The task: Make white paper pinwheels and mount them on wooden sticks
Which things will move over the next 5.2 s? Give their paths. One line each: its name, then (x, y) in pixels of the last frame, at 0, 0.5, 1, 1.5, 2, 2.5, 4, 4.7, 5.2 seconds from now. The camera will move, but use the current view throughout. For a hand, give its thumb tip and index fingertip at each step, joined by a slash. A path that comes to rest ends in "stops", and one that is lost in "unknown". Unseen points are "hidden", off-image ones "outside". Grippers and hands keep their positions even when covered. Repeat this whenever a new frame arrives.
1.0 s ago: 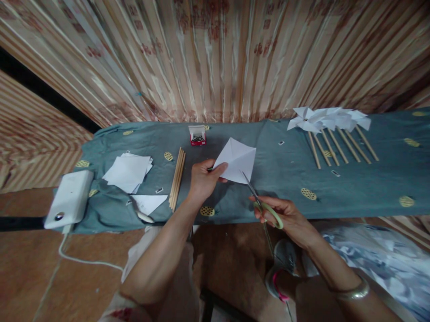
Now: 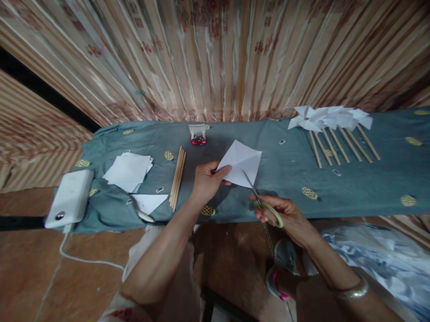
creased white paper square: (241, 163) (241, 163) (242, 165) (243, 165) (243, 166) (233, 160) stops
green-handled scissors: (260, 200) (259, 200) (259, 199) (258, 198) (258, 199) (275, 203) (266, 182) (257, 203) (256, 203)
left hand: (234, 167)/(228, 173) (233, 167)/(229, 174) (235, 169)/(230, 175) (235, 170)/(230, 176) (235, 170)/(229, 177) (228, 165)/(225, 167) (240, 170)/(234, 167) stops
right hand: (261, 210)/(251, 200) (258, 210)/(249, 199) (258, 209)/(250, 199) (258, 208)/(249, 199) (257, 208)/(249, 199) (280, 214)/(265, 204) (256, 188)/(256, 182) (253, 221)/(245, 209) (253, 216)/(245, 208)

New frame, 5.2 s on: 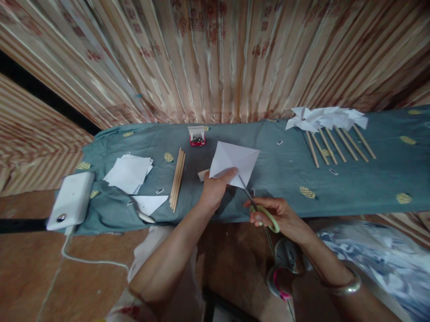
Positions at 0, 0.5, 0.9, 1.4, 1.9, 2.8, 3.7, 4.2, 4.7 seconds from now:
creased white paper square: (234, 163) (234, 164) (234, 163) (233, 163) (232, 164) (238, 166) (237, 166) (231, 166) (255, 187)
green-handled scissors: (254, 203) (255, 204) (255, 204) (255, 204) (254, 203) (256, 202) (255, 201) (271, 202) (286, 183)
left hand: (238, 170)/(234, 169) (238, 170)/(233, 169) (239, 171)/(233, 170) (237, 170)/(233, 169) (236, 170)/(232, 170) (238, 177)/(234, 175) (239, 178)/(235, 175) (233, 177)/(229, 172) (251, 190)/(248, 191)
right hand: (251, 216)/(244, 208) (251, 216)/(245, 210) (251, 216)/(244, 209) (252, 216)/(245, 208) (251, 216)/(245, 208) (251, 217)/(246, 206) (248, 216)/(245, 207) (270, 211)/(259, 204) (269, 194)/(271, 185)

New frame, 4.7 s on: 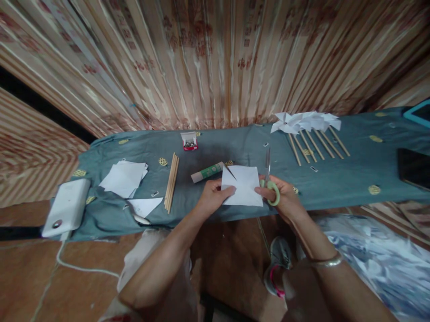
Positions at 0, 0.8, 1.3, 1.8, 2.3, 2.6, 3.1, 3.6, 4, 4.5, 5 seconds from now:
creased white paper square: (242, 185) (219, 165) (221, 165) (222, 165) (222, 165) (222, 165) (223, 168) (224, 168) (224, 169) (223, 168) (218, 173)
green-handled scissors: (269, 180) (249, 189) (240, 204) (239, 204) (237, 203) (237, 202) (238, 201) (238, 202) (238, 202) (237, 201) (264, 191)
left hand: (238, 188)/(236, 189) (218, 166)/(217, 160) (220, 165)/(221, 160) (221, 166)/(221, 160) (219, 166)/(220, 160) (219, 167)/(220, 161) (222, 169)/(221, 163) (222, 170)/(224, 165) (223, 170)/(224, 166) (221, 169)/(221, 165) (220, 173)/(217, 169)
right hand: (254, 191)/(257, 183) (240, 194)/(238, 191) (235, 214)/(232, 213) (233, 211)/(230, 210) (232, 214)/(230, 210) (230, 214)/(231, 208) (231, 214)/(231, 208) (231, 214)/(229, 207) (230, 213)/(229, 209) (229, 214)/(230, 211) (258, 198)/(251, 194)

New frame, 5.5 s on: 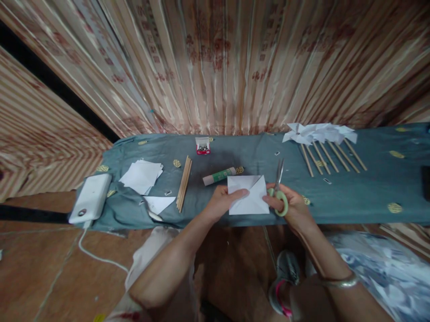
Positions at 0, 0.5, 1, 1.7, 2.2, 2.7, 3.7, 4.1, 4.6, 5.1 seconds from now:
creased white paper square: (248, 194) (246, 176) (229, 166) (230, 166) (233, 168) stops
green-handled scissors: (277, 188) (277, 176) (255, 192) (247, 199) (248, 200) (247, 199) stops
left hand: (249, 190)/(247, 192) (248, 179)/(248, 178) (223, 165)/(225, 165) (222, 166)/(226, 164) (226, 167)/(228, 168) (225, 168)/(229, 168) (226, 170)/(229, 169) stops
right hand: (261, 199)/(265, 190) (258, 183)/(264, 177) (248, 197)/(245, 195) (243, 210)/(239, 207) (243, 209)/(240, 207) (241, 211)/(240, 207) (241, 212)/(241, 205) (241, 211)/(241, 205) (241, 208)/(241, 205) (241, 206)/(242, 204)

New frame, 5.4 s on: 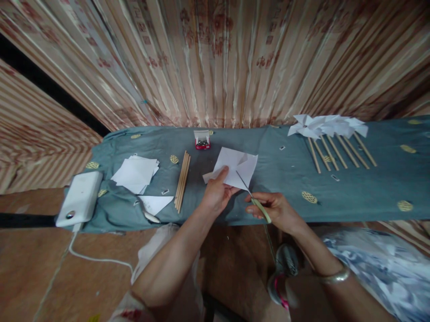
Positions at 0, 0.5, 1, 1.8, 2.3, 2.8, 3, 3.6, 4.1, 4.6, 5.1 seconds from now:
creased white paper square: (235, 167) (234, 166) (250, 180) (242, 184) stops
green-handled scissors: (253, 198) (263, 204) (290, 187) (281, 179) (280, 178) stops
green and white glue stick: hidden hidden (222, 173) (222, 173) (223, 172) (232, 176) (245, 188) (250, 185) (267, 178) (291, 173) (268, 169)
white glue stick cap: (207, 178) (207, 178) (207, 178) (207, 178) (208, 178) (214, 187) (224, 197) (225, 191) (210, 177) stops
left hand: (230, 167)/(231, 167) (229, 165)/(231, 165) (248, 180)/(250, 178) (223, 185)/(225, 182) (213, 180)/(214, 173) (226, 186)/(226, 184) (240, 198)/(239, 196) (233, 196)/(229, 190) (211, 179)/(215, 169) (222, 187)/(231, 173) (249, 212)/(248, 192)
right hand: (245, 210)/(245, 205) (259, 221)/(258, 213) (287, 196)/(295, 188) (283, 186)/(285, 180) (281, 184)/(284, 182) (252, 185)/(249, 179) (238, 193)/(234, 185) (245, 187)/(244, 185) (264, 175)/(265, 178) (283, 173)/(285, 173) (266, 169)/(265, 170)

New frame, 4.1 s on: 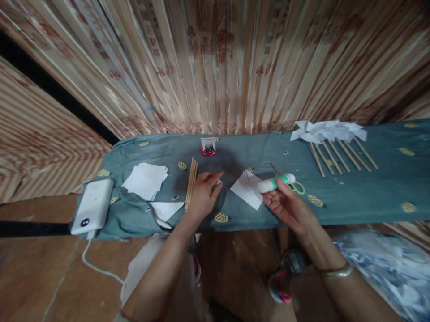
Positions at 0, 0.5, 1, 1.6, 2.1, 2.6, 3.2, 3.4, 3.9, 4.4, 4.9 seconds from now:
green and white glue stick: (276, 182) (299, 177) (276, 174) (286, 175) (274, 175) (273, 174) (268, 176) (265, 176) (267, 178) (263, 176) (261, 175)
left hand: (221, 184)/(224, 174) (231, 192)/(239, 178) (259, 216)/(256, 197) stops
right hand: (274, 180)/(274, 182) (291, 178)/(293, 177) (274, 174)/(273, 175) (279, 175)/(277, 175) (270, 176)/(273, 176) (266, 177)/(267, 176) (254, 185)/(260, 177) (253, 185)/(257, 177) (254, 188)/(259, 188) stops

